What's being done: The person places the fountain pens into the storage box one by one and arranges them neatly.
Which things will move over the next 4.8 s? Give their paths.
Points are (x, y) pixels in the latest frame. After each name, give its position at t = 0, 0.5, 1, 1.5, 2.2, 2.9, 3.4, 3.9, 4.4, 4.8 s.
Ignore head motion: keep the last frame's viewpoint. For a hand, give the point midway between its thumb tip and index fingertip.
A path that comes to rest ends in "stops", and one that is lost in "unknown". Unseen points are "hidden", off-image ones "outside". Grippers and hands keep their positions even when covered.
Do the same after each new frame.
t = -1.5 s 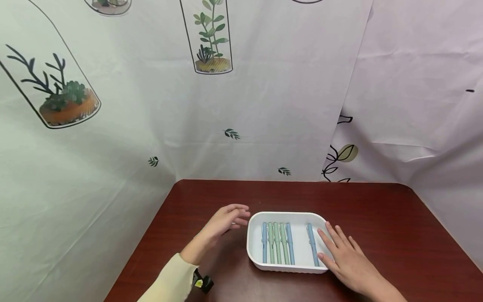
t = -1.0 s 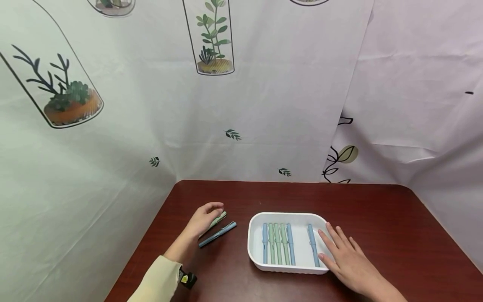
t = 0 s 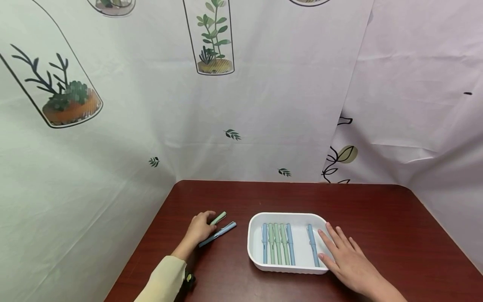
light green fountain pen: (211, 225) (211, 224) (212, 215) (223, 216) (245, 218) (269, 228) (283, 231) (293, 234) (299, 239) (303, 243)
left hand: (210, 222) (209, 226) (209, 214) (220, 216) (242, 220) (267, 231) (282, 235) (292, 239) (299, 243) (304, 247)

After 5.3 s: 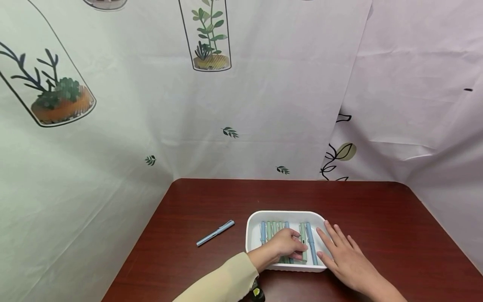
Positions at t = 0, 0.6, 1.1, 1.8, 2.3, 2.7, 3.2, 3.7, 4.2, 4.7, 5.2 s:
left hand: (305, 247) (307, 248) (303, 244) (285, 237) (256, 229) (231, 226) (219, 228) (216, 231) (214, 235) (212, 235) (215, 231)

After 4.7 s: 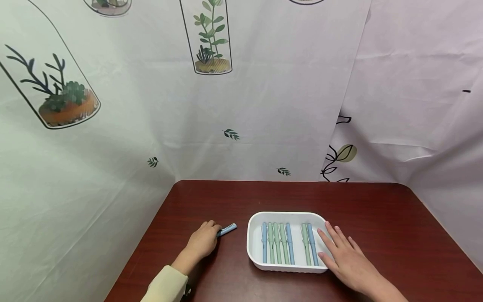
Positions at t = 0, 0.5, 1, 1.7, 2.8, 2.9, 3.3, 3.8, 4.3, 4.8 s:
light blue fountain pen: (218, 234) (221, 230) (229, 225) (243, 226) (268, 233) (270, 233) (278, 234) (284, 237) (293, 240) (295, 242)
left hand: (214, 236) (216, 232) (227, 226) (241, 231) (267, 237) (269, 238) (277, 241) (285, 243) (293, 247) (296, 249)

